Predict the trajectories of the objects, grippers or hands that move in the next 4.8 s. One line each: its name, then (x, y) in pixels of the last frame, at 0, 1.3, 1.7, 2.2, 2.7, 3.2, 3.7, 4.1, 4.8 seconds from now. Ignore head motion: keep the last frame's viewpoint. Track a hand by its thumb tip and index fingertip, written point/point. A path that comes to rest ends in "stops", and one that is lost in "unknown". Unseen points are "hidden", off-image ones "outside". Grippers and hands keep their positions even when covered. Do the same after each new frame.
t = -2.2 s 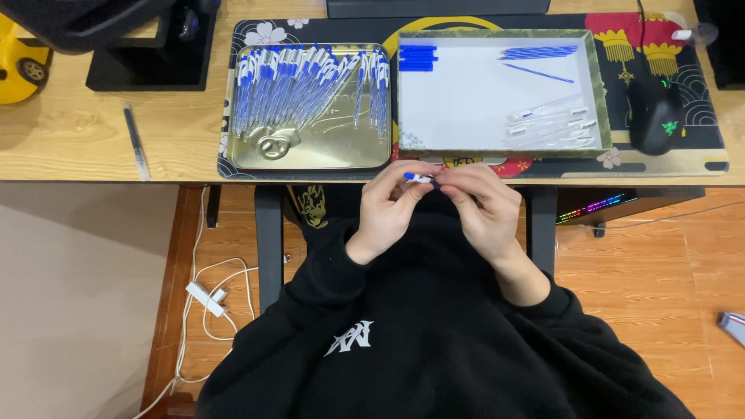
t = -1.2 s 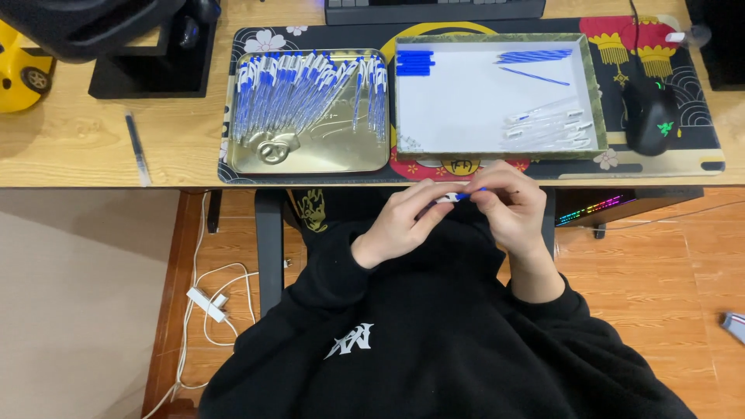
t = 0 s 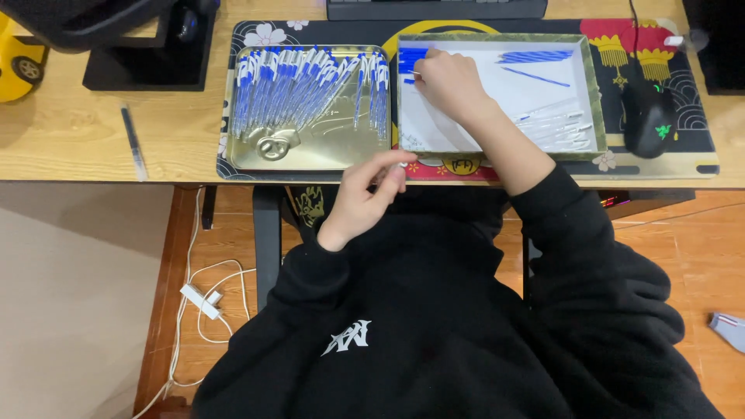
clear pen with white clip: (396, 170) (442, 100) (483, 28) (511, 80) (436, 112) (452, 155) (524, 87) (547, 92) (541, 103)
blue ink refill: hidden hidden (429, 119) (424, 117) (390, 115) (397, 140) (526, 72) (538, 66) (538, 66)
left hand: (400, 171)/(414, 158) (417, 159)/(417, 140) (414, 157)/(419, 143) (410, 154)/(414, 140) (393, 145)/(394, 132) (412, 162)/(414, 146) (418, 155)/(426, 139) (412, 148)/(419, 132) (416, 152)/(423, 137)
right hand: (421, 75)/(426, 81) (422, 126)/(424, 123) (482, 26)/(467, 31) (443, 78)/(433, 79) (426, 132)/(439, 137) (408, 149)/(400, 145) (554, 75)/(557, 79) (555, 94)/(558, 92) (562, 74)/(544, 73)

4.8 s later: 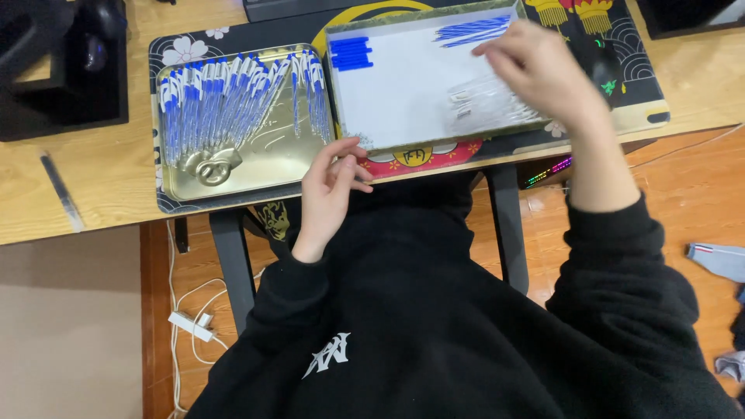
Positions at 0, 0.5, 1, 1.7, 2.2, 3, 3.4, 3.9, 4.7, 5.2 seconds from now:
clear pen with white clip: (268, 99) (268, 99) (268, 99) (268, 99) (268, 99) (259, 102) (352, 143) (368, 164) (358, 168) (368, 173)
thin metal pin tool: hidden (390, 168) (375, 157) (412, 176) (483, 132) (607, 56) hidden hidden (379, 167) hidden
black computer mouse: (598, 72) (598, 72) (586, 66) (586, 85) stops
left hand: (353, 160)/(359, 142) (374, 185)/(375, 174) (357, 171)/(357, 163) (380, 185)/(392, 170) (309, 142)/(305, 118) (250, 140)/(255, 121) (337, 170)/(344, 146) (348, 178)/(324, 144) (358, 179)/(344, 155) (371, 180)/(376, 162)
right hand: (491, 52)/(474, 52) (440, 150)/(421, 114) (578, 70)/(597, 46) (454, 179)/(445, 132) (424, 164)/(405, 159) (622, 75)/(604, 61) (449, 150)/(442, 129) (387, 187)/(395, 185) (423, 163)/(420, 161) (444, 116)/(440, 118)

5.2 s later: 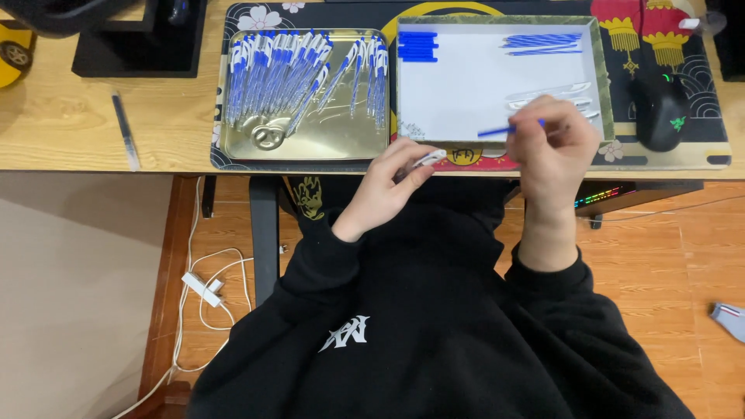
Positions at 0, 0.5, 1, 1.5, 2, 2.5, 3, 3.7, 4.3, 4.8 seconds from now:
clear pen with white clip: (419, 164) (398, 150) (422, 156) (461, 145) (484, 80) (503, 42) (485, 36) (430, 84) (554, 59) (556, 78)
blue pen plunger: (498, 130) (416, 67) (418, 60) (418, 60) (418, 60) (418, 60) (418, 60) hidden hidden hidden
blue ink refill: hidden hidden hidden hidden (436, 131) (428, 96) (370, 98) (391, 108) (538, 68) (542, 56)
left hand: (431, 167)/(441, 150) (412, 153)/(419, 134) (430, 159)/(440, 148) (407, 135)/(409, 123) (423, 148)/(427, 141) (407, 140)/(411, 132) (370, 125)/(374, 117) (385, 129)/(391, 127) (398, 132)/(407, 121) (466, 136)/(460, 108)
right hand: (522, 114)/(515, 116) (425, 62)/(429, 64) (411, 79)/(405, 78) (436, 159)/(443, 129) (469, 84)/(463, 79) (476, 53)/(466, 37) (456, 51)/(452, 56) (406, 95)/(398, 89) (547, 67)/(555, 55) (559, 83)/(554, 77)

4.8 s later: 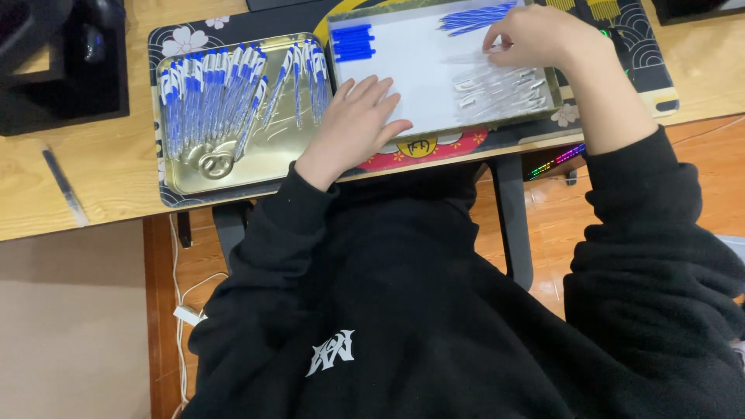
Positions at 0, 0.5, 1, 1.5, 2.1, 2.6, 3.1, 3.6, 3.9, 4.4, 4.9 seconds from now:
clear pen with white clip: (489, 51) (478, 52) (407, 43) (460, 3) (487, 68) (477, 68) (477, 68) (477, 68) hidden hidden hidden
clear pen with white clip: hidden hidden hidden hidden (269, 85) (269, 85) (269, 85) (269, 85) (257, 91) (217, 97) (179, 104)
thin metal pin tool: hidden hidden hidden hidden hidden hidden hidden (583, 62) (473, 72) (348, 83) (362, 98)
left hand: (408, 128)/(398, 98) (398, 146)/(376, 141) (393, 147)/(374, 143) (391, 148)/(378, 141) (394, 146)/(389, 132) (301, 89)/(291, 66) (278, 92)/(273, 81) (291, 96)/(272, 90) (284, 95)/(268, 96) (264, 93)/(255, 98) (273, 102)/(261, 92)
right hand: (493, 56)/(489, 49) (495, 49)/(491, 48) (426, 39)/(423, 41) (472, 13)/(477, 17) (478, 56)/(478, 55) outside/(531, 4) (658, 91)/(644, 69) (629, 70)/(598, 53) (471, 76)/(451, 78) (353, 89)/(357, 90) (359, 106)/(377, 122)

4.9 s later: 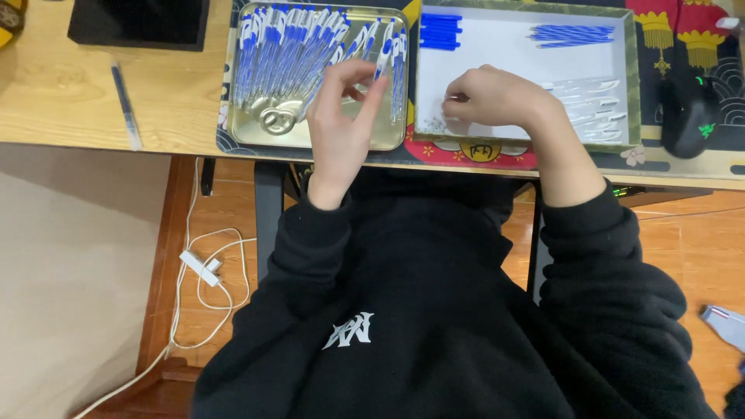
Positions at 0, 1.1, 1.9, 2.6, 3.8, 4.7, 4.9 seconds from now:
clear pen with white clip: (380, 68) (473, 172) (482, 178) (474, 172) (463, 189) (435, 169) (410, 149)
blue pen plunger: hidden hidden hidden hidden hidden (521, 107) (481, 95)
thin metal pin tool: (452, 98) hidden hidden (461, 159) hidden hidden hidden
black computer mouse: (688, 116) (688, 116) (688, 116) (690, 113) (703, 123) stops
left hand: (384, 83)/(375, 70) (469, 166)/(464, 134) (469, 176)/(462, 161) (458, 161)/(449, 154) (472, 188)/(468, 169) (446, 164)/(461, 143) (414, 148)/(424, 128)
right hand: (447, 104)/(459, 124) (488, 162)/(471, 158) (485, 172)/(472, 173) (681, 103)/(697, 91) (490, 185)/(476, 180) (524, 111)/(526, 96) (482, 94)/(482, 92)

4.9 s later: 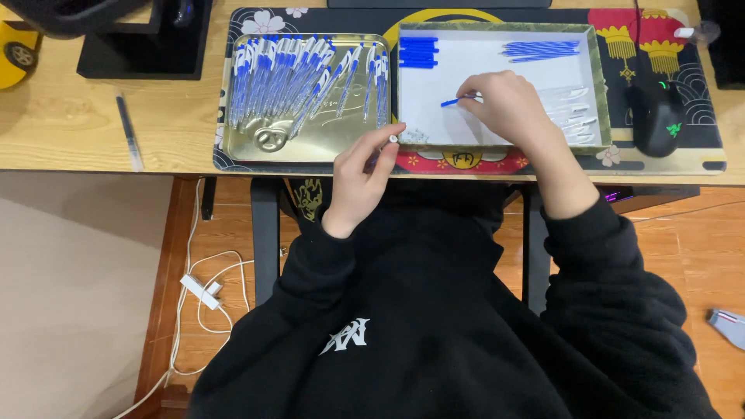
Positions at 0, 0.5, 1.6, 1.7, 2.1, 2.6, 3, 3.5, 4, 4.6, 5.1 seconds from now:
clear pen with white clip: (388, 145) (399, 154) (438, 159) (451, 142) (451, 90) (589, 24) (577, 87) (552, 93) stops
blue pen plunger: (459, 100) (446, 56) (438, 53) stops
blue ink refill: hidden hidden hidden hidden hidden (452, 130) (437, 116) (439, 116) (481, 148) (391, 103) (386, 105)
left hand: (394, 147)/(402, 129) (410, 155)/(420, 139) (387, 137)/(392, 127) (400, 136)/(404, 129) (433, 155)/(438, 140) (442, 160)/(447, 148) (431, 147)/(436, 138) (431, 149)/(436, 139) (449, 173)/(459, 163) (384, 134)/(388, 122) (388, 136)/(392, 125)
right hand: (460, 100)/(461, 99) (454, 46)/(451, 56) (418, 164)/(417, 132) (426, 153)/(424, 128) (439, 105)/(437, 98) (602, 6)/outside (565, 87)/(564, 82) (574, 132)/(568, 130) (519, 139)/(507, 120) (449, 95)/(445, 95) (407, 131)/(408, 131)

